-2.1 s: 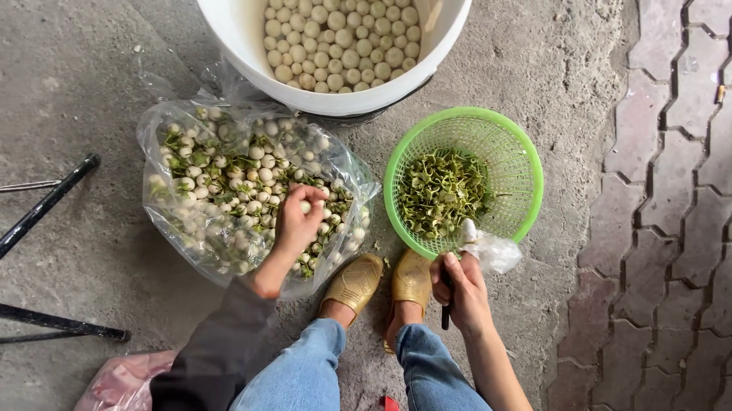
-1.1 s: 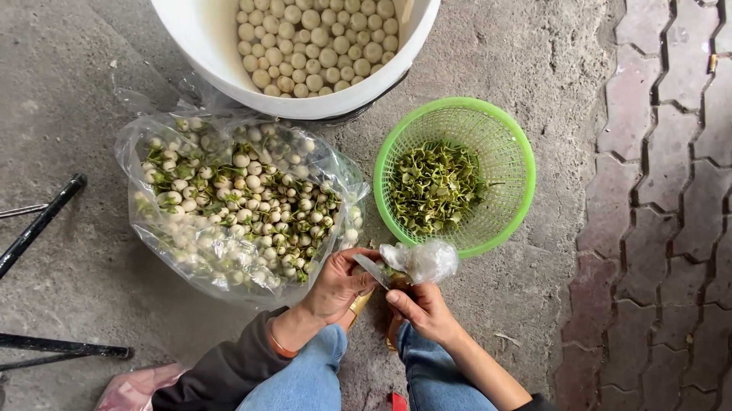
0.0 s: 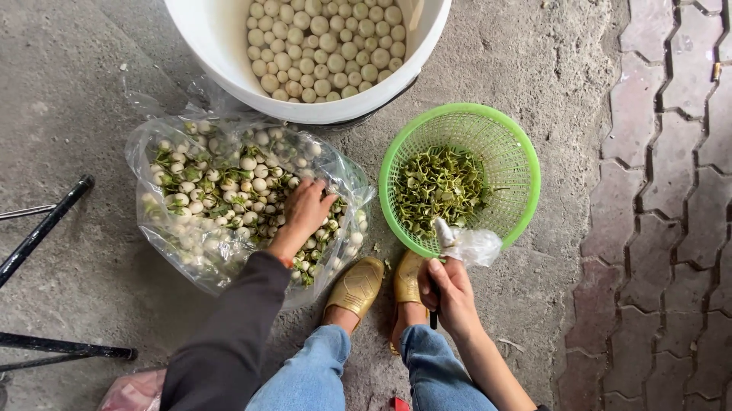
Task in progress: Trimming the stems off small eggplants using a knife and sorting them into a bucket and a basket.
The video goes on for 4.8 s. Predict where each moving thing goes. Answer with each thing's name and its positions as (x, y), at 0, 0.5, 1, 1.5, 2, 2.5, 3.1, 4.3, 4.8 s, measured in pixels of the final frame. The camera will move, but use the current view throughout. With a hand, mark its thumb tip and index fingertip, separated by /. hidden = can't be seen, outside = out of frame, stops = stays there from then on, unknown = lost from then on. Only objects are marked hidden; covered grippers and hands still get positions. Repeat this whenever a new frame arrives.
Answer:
black-handled knife: (436, 272) (431, 271) (390, 286) (394, 289) (392, 291) (427, 280) (429, 269) (387, 296) (408, 289)
handful of small white eggplants: hidden hidden (344, 244) (368, 276) (372, 269) (374, 261) (302, 212) (362, 280) (375, 276)
left hand: (334, 197)/(326, 191) (338, 203)/(334, 205) (347, 250)/(355, 234) (389, 293)/(394, 270) (384, 285)/(385, 260) (380, 272)/(382, 252) (318, 215)/(312, 206) (378, 296)/(384, 273) (373, 279)/(384, 268)
right hand: (434, 258)/(424, 287) (427, 259)/(420, 283) (394, 298)/(397, 305) (398, 301)/(393, 287) (401, 302)/(400, 310) (417, 280)/(413, 301) (429, 267)/(417, 266) (395, 306)/(386, 271) (407, 291)/(404, 300)

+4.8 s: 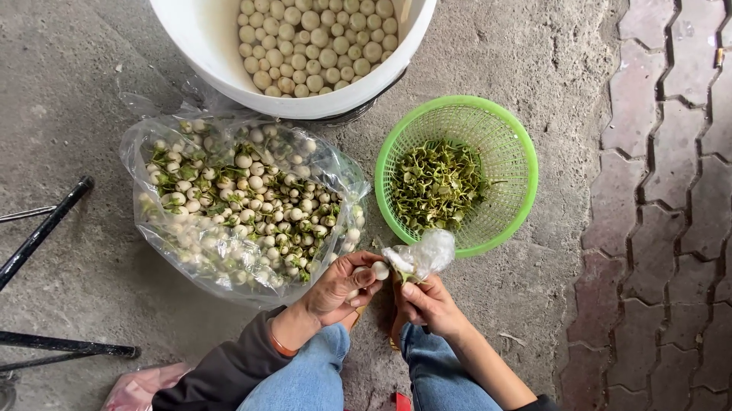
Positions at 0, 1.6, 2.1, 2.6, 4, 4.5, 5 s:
black-handled knife: (405, 285) (421, 263) (425, 269) (411, 258) (403, 281) (428, 261) (424, 260)
handful of small white eggplants: hidden hidden hidden hidden (397, 259) (338, 223) (301, 200)
left hand: (369, 276)/(379, 265) (312, 208)/(295, 188) unknown
right hand: (404, 288)/(401, 296) (418, 245)/(416, 270) (417, 244)/(415, 264) (403, 266)/(390, 253) (411, 288)/(400, 279) (430, 253)/(413, 233) (424, 259)/(418, 257)

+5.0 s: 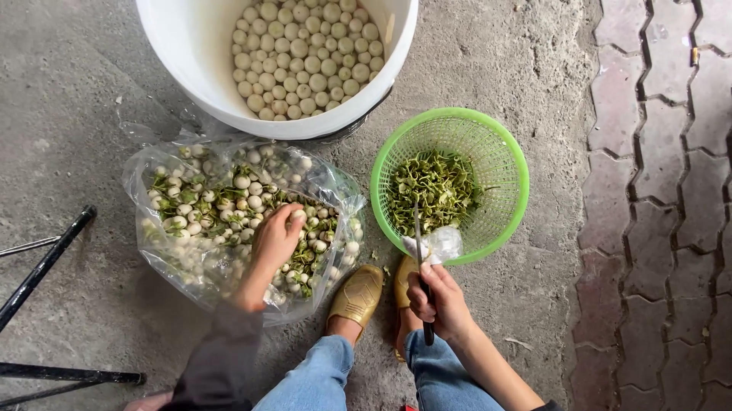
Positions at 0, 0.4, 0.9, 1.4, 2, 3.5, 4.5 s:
black-handled knife: (421, 269) (385, 299) (396, 301) (394, 306) (449, 269) (396, 298) (444, 268)
handful of small white eggplants: (297, 217) (369, 280) (371, 292) (362, 289) hidden (377, 284) (268, 222)
left hand: (303, 222)/(301, 210) (372, 296)/(379, 267) (388, 305)/(394, 286) (384, 307)/(383, 287) (286, 215)/(285, 213) (391, 299)/(394, 277) (297, 227)/(290, 222)
right hand: (421, 268)/(415, 267) (389, 310)/(396, 324) (400, 310)/(392, 293) (402, 311)/(395, 309) (459, 242)/(456, 283) (399, 309)/(398, 284) (456, 247)/(452, 284)

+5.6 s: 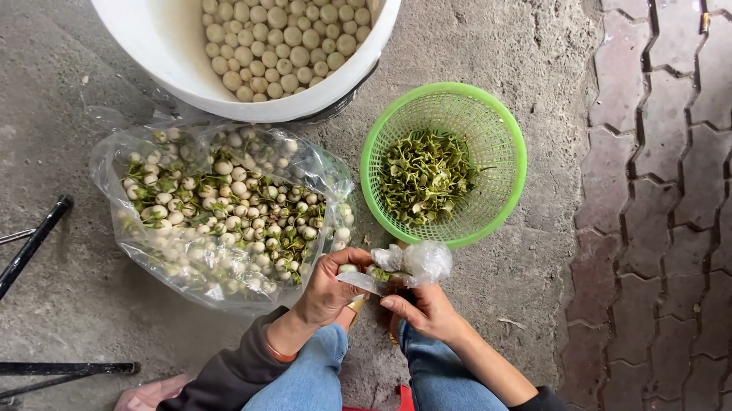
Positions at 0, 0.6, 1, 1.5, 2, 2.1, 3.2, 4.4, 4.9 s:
black-handled knife: (382, 292) (391, 295) (436, 261) (424, 260) (392, 280) (372, 293) (383, 290) (408, 277) (427, 252)
handful of small white eggplants: (357, 272) (365, 279) (343, 278) (300, 212) (295, 235) (331, 257) (360, 278) (359, 268) outside
left hand: (367, 291)/(373, 262) (367, 281)/(382, 262) (337, 270)/(355, 256) (310, 212)/(303, 203) (298, 226)/(307, 214) (330, 245)/(340, 235) (362, 286)/(376, 264) (379, 282)/(379, 259) (273, 136)/(207, 95)
right hand: (387, 304)/(387, 284) (398, 302)/(395, 304) (444, 246)/(437, 279) (430, 252)/(414, 247) (393, 286)/(396, 303) (375, 306)/(383, 320) (387, 302)/(385, 275) (413, 275)/(405, 283) (432, 245)/(426, 261)

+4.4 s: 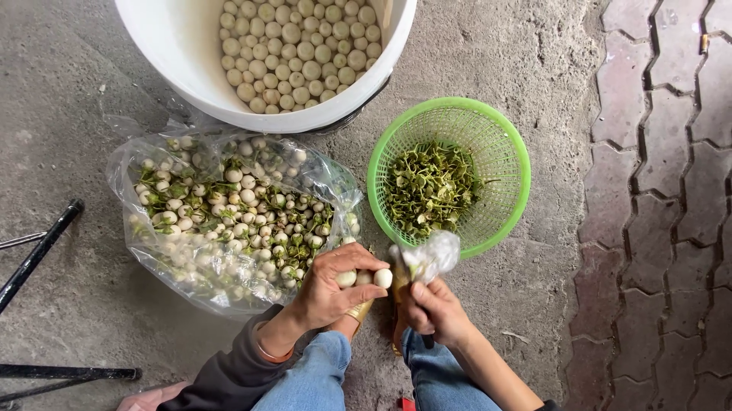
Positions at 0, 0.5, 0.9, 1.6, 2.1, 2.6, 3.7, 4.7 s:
black-handled knife: (411, 288) (430, 264) (416, 259) (426, 266) (408, 286) (393, 298) (440, 268) (422, 273)
handful of small white eggplants: (364, 277) outside hidden hidden hidden hidden hidden hidden
handful of small white eggplants: hidden hidden hidden hidden (375, 249) (385, 279) (292, 224) (290, 216)
left hand: (383, 292)/(383, 269) (285, 148)/(225, 108) (347, 207)/(340, 186) (288, 222)/(288, 215) (380, 262)/(380, 219) (383, 294)/(387, 270) (316, 223)/(314, 217) (303, 218)/(303, 205)
right hand: (416, 285)/(408, 293) (434, 256)/(428, 273) (418, 252)/(406, 238) (425, 253)/(426, 261) (408, 286)/(407, 316) (397, 310)/(387, 285) (447, 255)/(432, 253) (422, 265)/(405, 247)

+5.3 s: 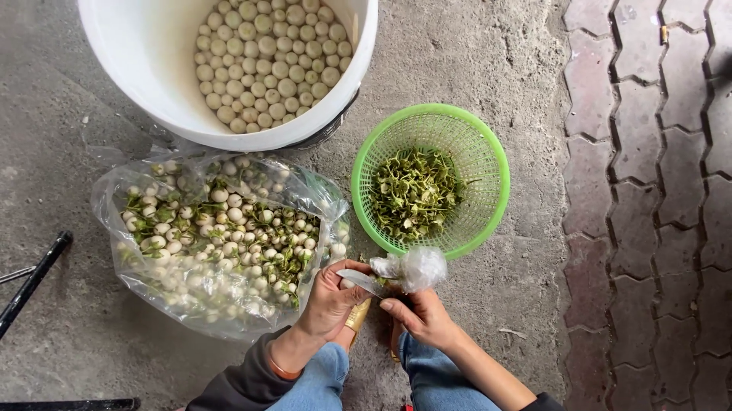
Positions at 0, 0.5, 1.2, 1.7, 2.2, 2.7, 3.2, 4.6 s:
black-handled knife: (382, 292) (402, 290) (425, 269) (410, 273) (395, 294) (383, 306) (385, 299) (409, 275)
handful of small white eggplants: (356, 282) (370, 292) (285, 257) (294, 252) (352, 263) (368, 288) (372, 279) (276, 240)
left hand: (369, 293)/(371, 272) (378, 295)/(385, 281) (291, 237)/(303, 239) (308, 251)/(300, 245) (354, 273)/(356, 251) (372, 304)/(374, 276) (363, 288)/(377, 269) (289, 244)/(282, 236)
right hand: (385, 305)/(380, 276) (406, 296)/(395, 289) (432, 257)/(427, 278) (413, 265)/(400, 261) (392, 298)/(401, 322) (386, 315)/(379, 294) (393, 308)/(379, 291) (410, 266)/(393, 256)

